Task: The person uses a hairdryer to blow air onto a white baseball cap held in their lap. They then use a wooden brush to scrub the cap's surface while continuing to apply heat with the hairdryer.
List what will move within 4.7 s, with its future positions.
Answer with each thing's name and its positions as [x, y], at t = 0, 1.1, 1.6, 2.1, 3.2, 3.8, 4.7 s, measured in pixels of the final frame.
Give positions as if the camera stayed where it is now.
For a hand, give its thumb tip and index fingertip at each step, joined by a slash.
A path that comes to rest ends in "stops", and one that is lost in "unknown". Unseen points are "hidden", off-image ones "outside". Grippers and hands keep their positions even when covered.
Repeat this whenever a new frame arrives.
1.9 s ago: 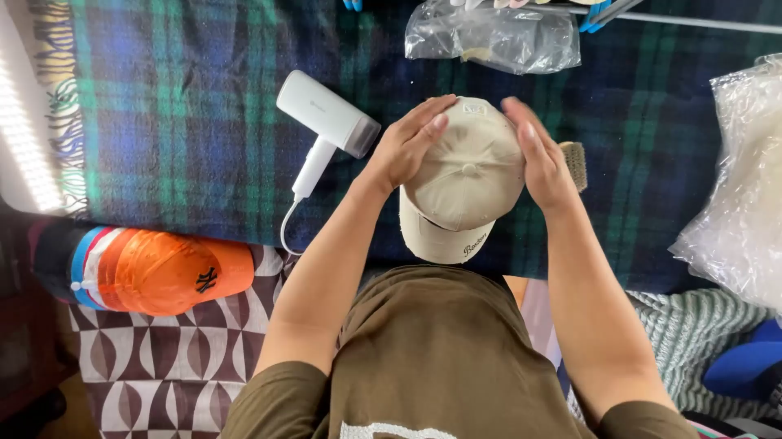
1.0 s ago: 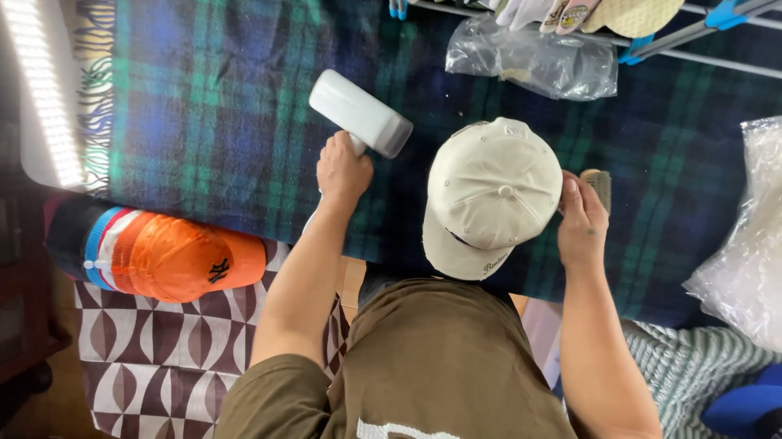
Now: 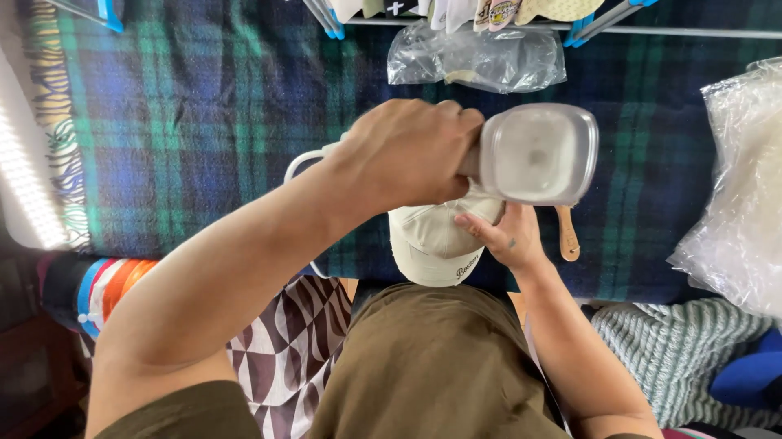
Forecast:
white handheld hairdryer: [528, 156] [532, 165] [521, 146] [499, 102] [334, 116] [521, 138] [434, 96]
left hand: [456, 180]/[461, 141] [470, 183]/[468, 141] [453, 170]/[454, 142] [451, 146]/[444, 129] [336, 151]/[322, 148] [466, 165]/[453, 145] [421, 145]/[410, 120]
right hand: [449, 216]/[492, 165] [446, 215]/[494, 159] [462, 218]/[512, 153] [482, 203]/[486, 159] [499, 159]/[490, 139] [517, 171]/[510, 160] [512, 158]/[504, 146]

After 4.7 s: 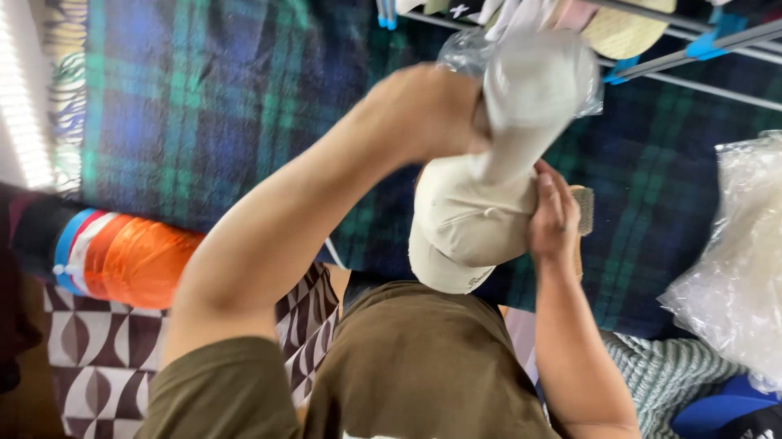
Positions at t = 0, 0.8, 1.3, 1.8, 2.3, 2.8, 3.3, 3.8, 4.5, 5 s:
white handheld hairdryer: [528, 104] [404, 188] [463, 192] [366, 217] [365, 205] [366, 175] [509, 162] [512, 154] [367, 213] [408, 107]
left hand: [482, 149]/[470, 122] [402, 226]/[375, 215] [426, 232]/[410, 191] [373, 246]/[373, 251] [366, 231]/[365, 228] [363, 202]/[358, 179] [455, 196]/[436, 155] [450, 194]/[432, 160] [374, 232]/[370, 244] [391, 139]/[378, 136]
right hand: [548, 176]/[537, 163] [529, 170]/[530, 150] [506, 176]/[501, 149] [507, 154]/[501, 137] [507, 153]/[499, 138] [520, 156]/[512, 143] [540, 181]/[524, 178] [545, 175]/[531, 174] [546, 166]/[533, 161] [544, 165]/[533, 162]

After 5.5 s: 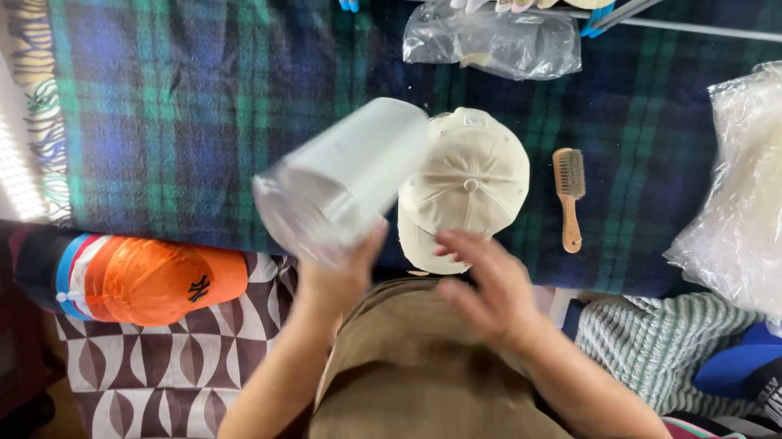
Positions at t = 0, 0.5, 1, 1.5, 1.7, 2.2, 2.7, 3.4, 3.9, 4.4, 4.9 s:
white handheld hairdryer: [342, 177] [641, 167] [560, 107] [524, 131] [492, 165] [511, 175] [571, 128] [561, 214] [554, 213] [571, 206] [583, 156]
left hand: [395, 228]/[373, 214] [583, 272]/[607, 224] [464, 108]/[472, 117] [455, 113]/[467, 120] [457, 115]/[465, 121] [454, 112]/[469, 119] [459, 111]/[466, 121] [430, 102]/[417, 128] [402, 151]/[408, 138] [392, 162]/[405, 140] [391, 163]/[402, 139]
right hand: [442, 287]/[444, 238] [612, 214]/[609, 236] [568, 174]/[592, 149] [547, 194]/[575, 160] [527, 198]/[555, 171] [549, 205]/[557, 144] [585, 150]/[577, 160] [567, 265]/[604, 238] [554, 260]/[595, 228] [563, 231]/[556, 234] [580, 183]/[575, 182]

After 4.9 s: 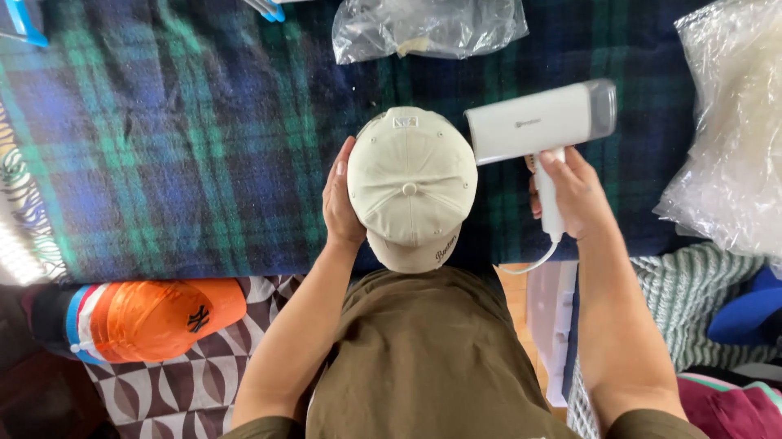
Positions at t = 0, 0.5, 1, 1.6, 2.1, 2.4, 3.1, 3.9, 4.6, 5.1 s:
white handheld hairdryer: [541, 123] [551, 147] [521, 96] [530, 76] [551, 197] [546, 194] [492, 106] [484, 37] [596, 137] [291, 217]
left hand: [338, 170]/[347, 142] [342, 167]/[352, 145] [342, 166]/[353, 143] [342, 165]/[352, 142] [341, 169]/[348, 142] [344, 166]/[353, 140] [343, 166]/[354, 140] [344, 163]/[354, 141] [337, 182]/[341, 163] [387, 278]/[373, 232]
right hand: [542, 153]/[539, 152] [554, 191]/[552, 206] [538, 122]/[540, 136] [540, 121]/[548, 127] [548, 224]/[545, 219] [536, 240]/[546, 240] [493, 170]/[523, 132] [503, 79]/[511, 62] [545, 175]/[546, 177] [400, 288]/[405, 246]

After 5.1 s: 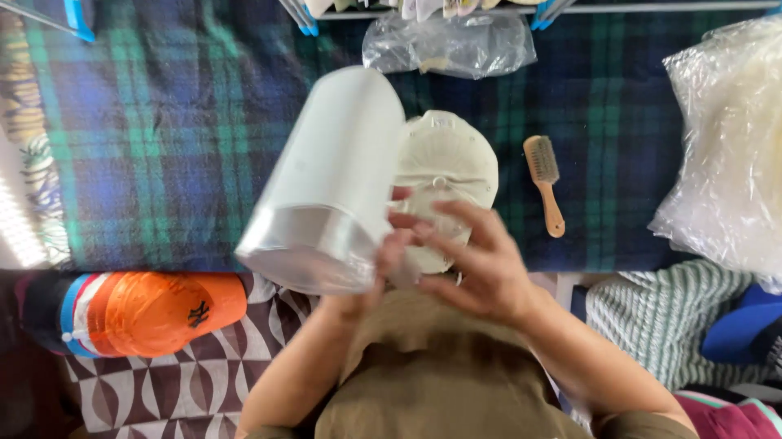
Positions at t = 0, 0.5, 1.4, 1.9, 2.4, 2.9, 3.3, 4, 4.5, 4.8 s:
white handheld hairdryer: [330, 179] [319, 164] [267, 205] [268, 198] [418, 149] [443, 20] [281, 109] [402, 39] [312, 123] [286, 154]
wooden brush: [544, 179] [544, 179] [554, 159] [419, 143] [504, 86] [541, 113] [385, 115] [496, 74] [501, 118] [414, 158]
left hand: [417, 240]/[403, 201] [366, 217]/[354, 188] [307, 239]/[289, 224] [310, 219]/[270, 171] [376, 186]/[357, 152] [413, 62]/[407, 63] [280, 143]/[281, 150] [370, 99]/[365, 95] [298, 153]/[306, 157] [286, 184]/[285, 191]
right hand: [420, 262]/[427, 222] [499, 160]/[481, 133] [538, 190]/[555, 185] [471, 148]/[449, 120] [527, 118]/[533, 93] [568, 155]/[574, 126] [431, 117]/[418, 108] [531, 89]/[528, 73] [533, 141]/[533, 126] [473, 168]/[456, 151]

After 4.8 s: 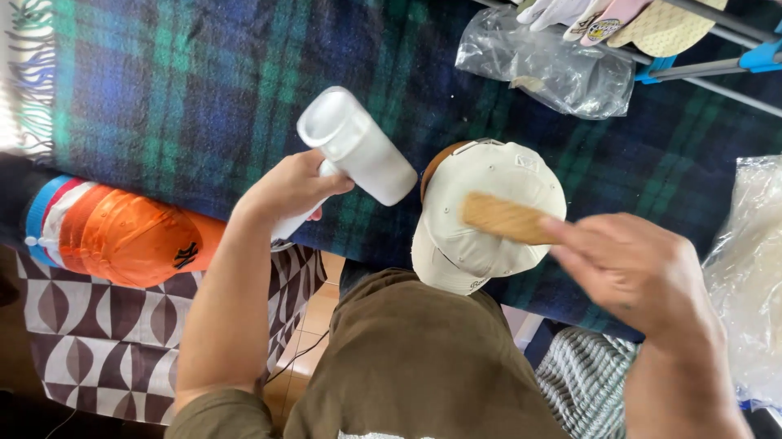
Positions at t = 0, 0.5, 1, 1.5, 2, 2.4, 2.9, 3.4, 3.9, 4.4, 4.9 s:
white handheld hairdryer: [357, 146] [471, 192] [458, 237] [378, 188] [334, 207] [399, 158] [381, 196] [379, 181] [363, 188] [421, 205] [562, 164]
wooden brush: [513, 219] [550, 86] [583, 169] [537, 208] [448, 114] [591, 112] [613, 177] [615, 182] [510, 225] [582, 131] [631, 201]
left hand: [349, 182]/[340, 183] [429, 239]/[409, 212] [426, 260]/[403, 219] [369, 222]/[372, 209] [336, 241]/[333, 225] [385, 206]/[389, 190] [371, 233]/[376, 208] [365, 217]/[370, 197] [356, 216]/[355, 211] [403, 244]/[386, 209] [488, 202]/[482, 167]
right hand: [558, 241]/[550, 220] [579, 126]/[583, 99] [593, 203]/[599, 182] [585, 245]/[583, 224] [467, 117]/[487, 123] [626, 156]/[632, 137] [629, 218]/[631, 206] [627, 223]/[630, 211] [562, 253]/[557, 232] [612, 175]/[620, 154] [645, 246]/[653, 232]

